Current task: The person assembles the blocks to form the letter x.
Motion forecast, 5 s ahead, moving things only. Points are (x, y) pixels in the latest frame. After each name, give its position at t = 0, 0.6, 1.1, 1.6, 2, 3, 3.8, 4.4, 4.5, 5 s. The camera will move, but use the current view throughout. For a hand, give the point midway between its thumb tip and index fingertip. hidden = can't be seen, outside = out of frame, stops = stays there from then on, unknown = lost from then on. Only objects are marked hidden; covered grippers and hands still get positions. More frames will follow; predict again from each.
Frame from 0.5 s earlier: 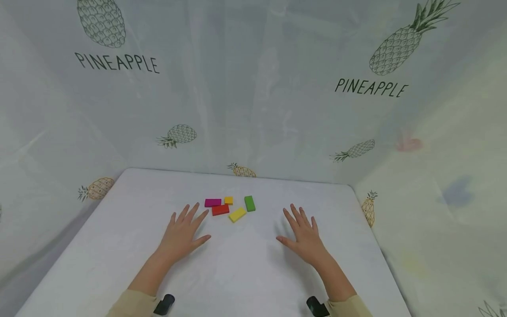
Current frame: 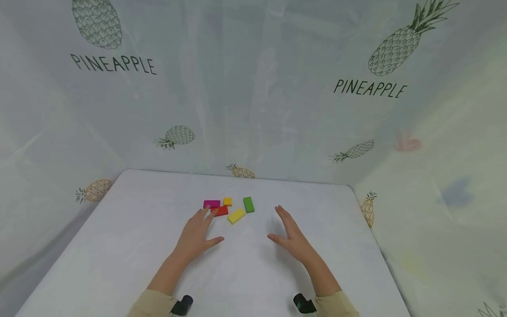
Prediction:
long light yellow block: (237, 216) (237, 216) (237, 216) (237, 216) (237, 216) (235, 216) (227, 220) (218, 231) (217, 232) (214, 238)
left hand: (218, 228) (229, 224) (233, 222) (234, 221) (234, 221) (232, 222) (222, 227) (213, 238) (212, 240) (209, 247)
right hand: (273, 223) (261, 222) (254, 220) (252, 218) (250, 219) (248, 218) (241, 220) (233, 228) (232, 229) (228, 237)

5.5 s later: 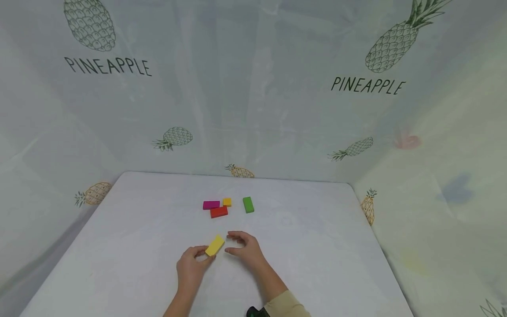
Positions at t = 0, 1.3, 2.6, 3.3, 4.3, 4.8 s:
right hand: (226, 244) (227, 245) (227, 246) (228, 235) (227, 210) (227, 205)

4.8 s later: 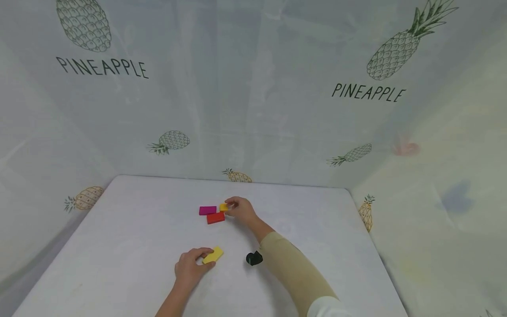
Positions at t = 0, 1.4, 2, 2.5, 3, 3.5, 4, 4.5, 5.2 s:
small orange-yellow cube block: (223, 207) (224, 206) (224, 205) (226, 206) (229, 212) (230, 217) (230, 224) (229, 230) (228, 238)
right hand: (224, 210) (224, 209) (224, 208) (226, 209) (228, 214) (231, 219) (229, 227) (228, 233) (226, 242)

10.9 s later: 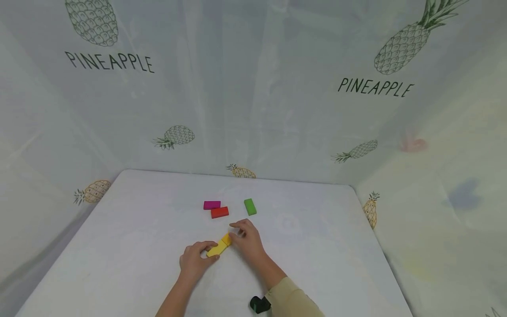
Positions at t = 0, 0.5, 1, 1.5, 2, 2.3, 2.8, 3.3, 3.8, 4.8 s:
red rectangular block: (219, 212) (219, 212) (219, 212) (219, 212) (219, 212) (218, 212) (220, 214) (224, 219) (227, 220) (237, 224)
right hand: (229, 233) (227, 217) (220, 214) (217, 215) (217, 216) (218, 216) (219, 218) (223, 221) (227, 224) (237, 227)

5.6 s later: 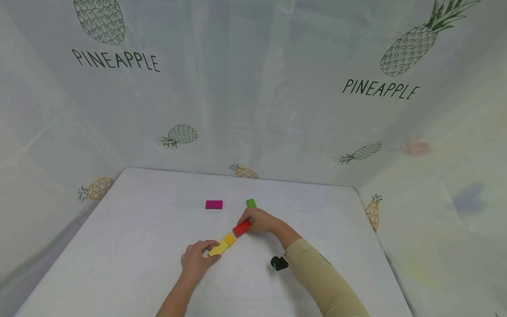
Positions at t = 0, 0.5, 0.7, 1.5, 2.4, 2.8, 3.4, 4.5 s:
right hand: (242, 231) (241, 231) (240, 232) (239, 233) (238, 233) (238, 234) (242, 225) (249, 212)

